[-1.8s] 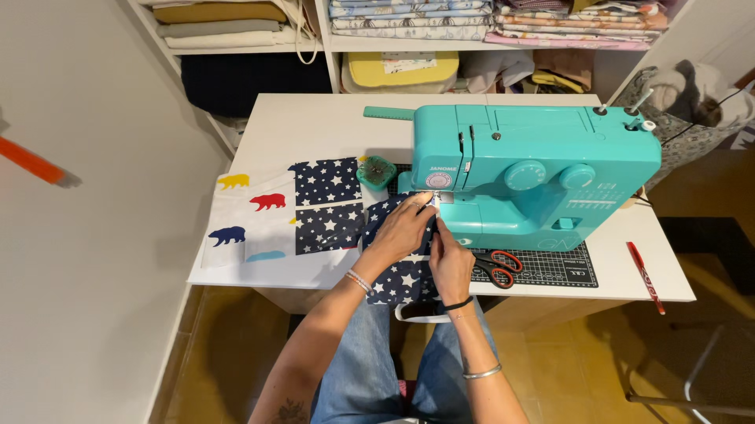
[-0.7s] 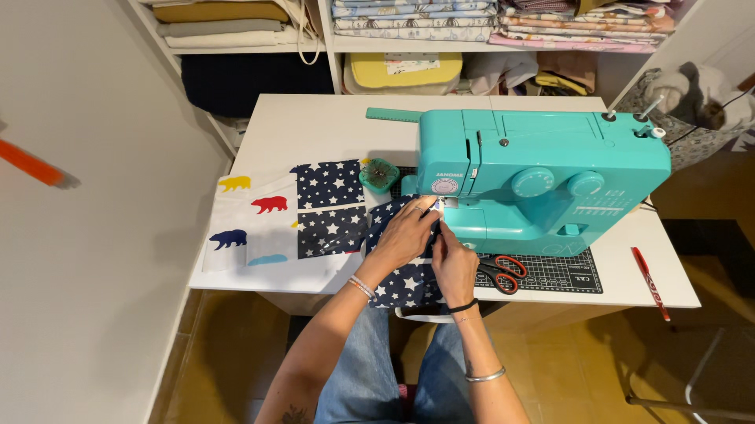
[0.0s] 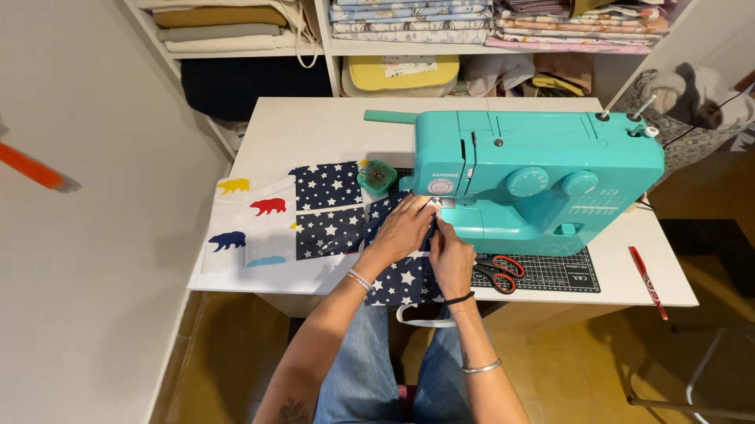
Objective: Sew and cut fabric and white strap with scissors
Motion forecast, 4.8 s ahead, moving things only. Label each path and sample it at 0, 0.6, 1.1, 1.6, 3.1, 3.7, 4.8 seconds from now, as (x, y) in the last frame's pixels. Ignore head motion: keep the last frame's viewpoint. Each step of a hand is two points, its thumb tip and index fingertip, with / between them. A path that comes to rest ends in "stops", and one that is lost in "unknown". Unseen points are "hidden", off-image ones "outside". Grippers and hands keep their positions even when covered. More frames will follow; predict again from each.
navy star-print fabric piece: (401, 252) (403, 247) (405, 241) (404, 239) (400, 232) (398, 228) (399, 225)
white strap: (425, 323) (426, 324) (447, 303) (446, 303) (422, 308) (415, 309) (423, 308)
left hand: (432, 217)/(437, 208) (432, 217)/(434, 208) (437, 228)/(435, 225) (440, 233)/(434, 229) (430, 217)/(435, 213) (439, 225)/(435, 223) (437, 224)/(436, 224)
right hand: (439, 234)/(438, 220) (440, 231)/(440, 221) (444, 247)/(446, 233) (447, 247)/(445, 239) (437, 243)/(437, 225) stops

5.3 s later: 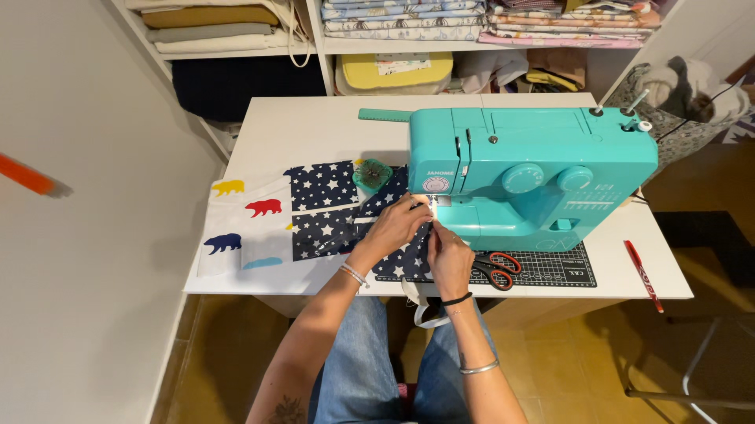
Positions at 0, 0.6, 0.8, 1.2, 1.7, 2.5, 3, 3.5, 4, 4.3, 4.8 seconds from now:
navy star-print fabric piece: (394, 220) (396, 217) (394, 213) (397, 211) (397, 209) (395, 204) (395, 200) stops
right hand: (435, 232)/(433, 222) (439, 229)/(437, 218) (438, 236)/(440, 222) (441, 236)/(438, 227) (439, 237)/(436, 225) (439, 233)/(436, 216) (438, 223)/(437, 214) (446, 227)/(443, 218) (440, 231)/(443, 229) (442, 216)/(445, 219) (447, 208)/(452, 209)

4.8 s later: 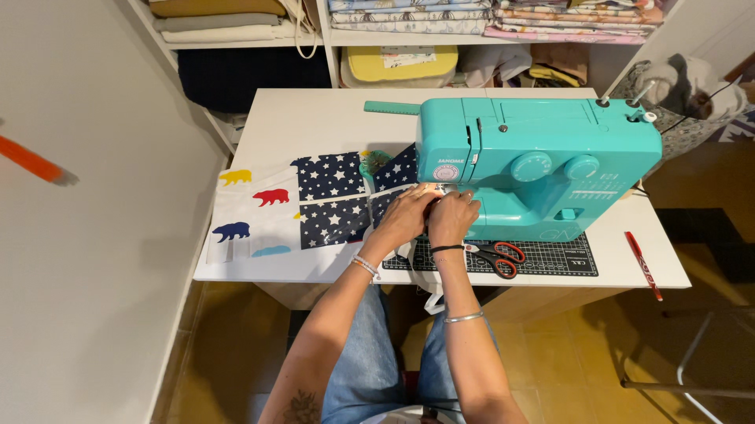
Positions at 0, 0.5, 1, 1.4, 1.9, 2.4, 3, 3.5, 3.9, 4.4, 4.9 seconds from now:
left hand: (430, 210)/(441, 197) (429, 210)/(439, 206) (362, 160)/(367, 156) (421, 210)/(433, 206) (423, 204)/(438, 203) (423, 206)/(438, 199) (426, 203)/(438, 194) (436, 205)/(436, 194) (434, 212)/(437, 205) (432, 224)/(433, 218) (435, 223)/(435, 216)
right hand: (448, 200)/(452, 201) (438, 212)/(441, 216) (448, 209)/(450, 207) (446, 219)/(448, 211) (441, 226)/(442, 223) (441, 227)/(441, 214) (440, 222)/(440, 209) (442, 220)/(442, 207) (444, 222)/(444, 219) stops

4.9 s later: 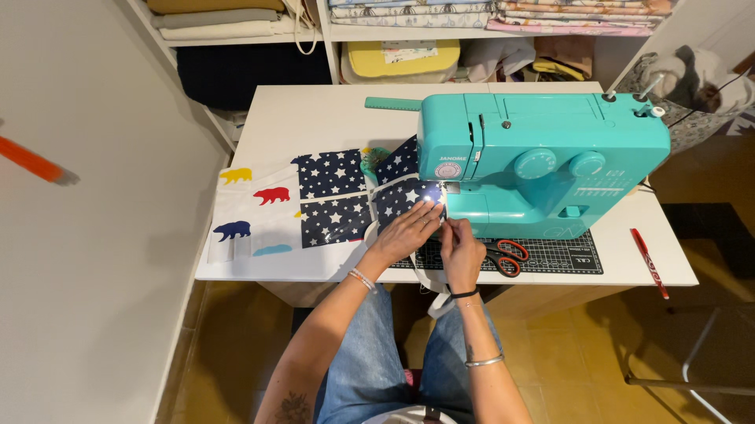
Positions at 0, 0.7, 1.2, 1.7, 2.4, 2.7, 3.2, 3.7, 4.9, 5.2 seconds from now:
navy star-print fabric piece: (403, 180) (402, 179) (401, 177) (400, 175) (400, 172) (399, 171) (397, 166) stops
left hand: (437, 224)/(437, 217) (428, 211)/(442, 207) (430, 209)/(441, 203) (430, 204)/(440, 198) (438, 206)/(444, 202) (437, 206)/(441, 202) (438, 205)/(443, 205) (435, 202)/(439, 199) (435, 201)/(436, 190) (433, 199)/(435, 188)
right hand: (447, 224)/(446, 223) (443, 225)/(443, 227) (443, 223)/(443, 218) (444, 218)/(441, 211) (445, 218)/(444, 215) (444, 216)/(444, 214) (444, 217)/(442, 211) (444, 215)/(442, 210) stops

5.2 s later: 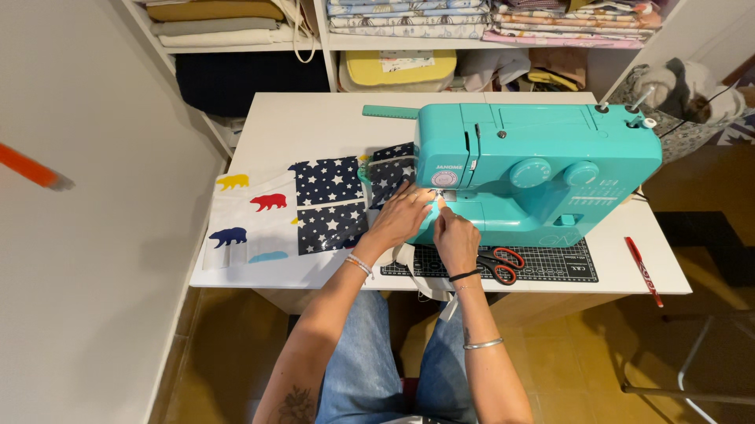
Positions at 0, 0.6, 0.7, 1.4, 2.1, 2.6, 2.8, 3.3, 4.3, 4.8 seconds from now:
navy star-print fabric piece: (330, 205) (330, 205) (330, 205) (321, 224) (382, 283) (400, 265) (399, 262) (402, 262) stops
white strap: (429, 291) (427, 291) (426, 292) (422, 296) (422, 296) (443, 230) (441, 228) (444, 317) (445, 316) (451, 320)
left hand: (432, 206)/(434, 195) (344, 202)/(324, 195) (327, 214)/(295, 208) (328, 213)/(336, 208) (385, 216)/(379, 215) (421, 207)/(421, 209) (414, 205)/(418, 207) (413, 206)/(421, 209) (426, 201)/(417, 202) (428, 222)/(438, 214)
right hand: (443, 216)/(442, 217) (441, 218)/(438, 215) (441, 217)/(438, 214) (408, 223)/(408, 202) (415, 249)/(418, 250) (433, 260)/(438, 232) (431, 257)/(434, 232) (436, 251)/(438, 229) (437, 242)/(438, 223) (437, 241)/(440, 223)

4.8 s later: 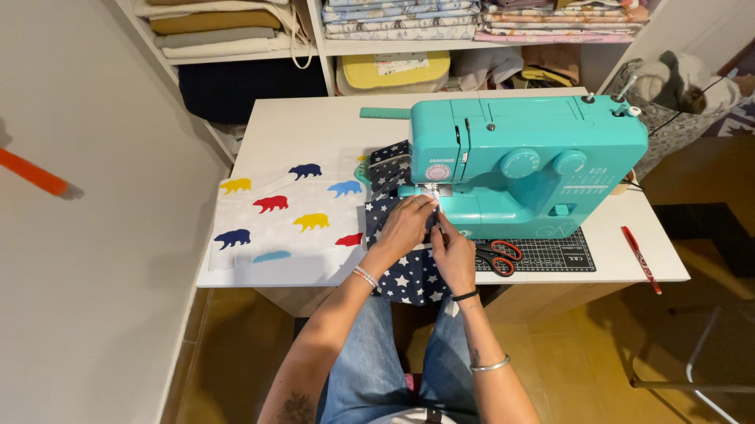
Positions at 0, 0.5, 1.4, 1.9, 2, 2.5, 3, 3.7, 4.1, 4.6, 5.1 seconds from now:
navy star-print fabric piece: (406, 247) (406, 252) (407, 250) (407, 250) (408, 250) (406, 250) (406, 248) (404, 244) (404, 241) (404, 234) (404, 232)
white strap: (453, 306) (448, 308) (446, 230) (479, 299) (479, 300) (479, 300) (478, 300) (480, 299) (481, 300) (482, 296) (493, 296)
right hand: (437, 231)/(439, 214) (439, 230)/(442, 216) (446, 230)/(441, 230) (440, 235)/(441, 234) (441, 235)/(442, 228) (440, 234)/(440, 216) (439, 233)/(439, 214) (440, 226)/(439, 211) (440, 222)/(439, 209) (440, 225)/(444, 213) (440, 226)/(438, 228)

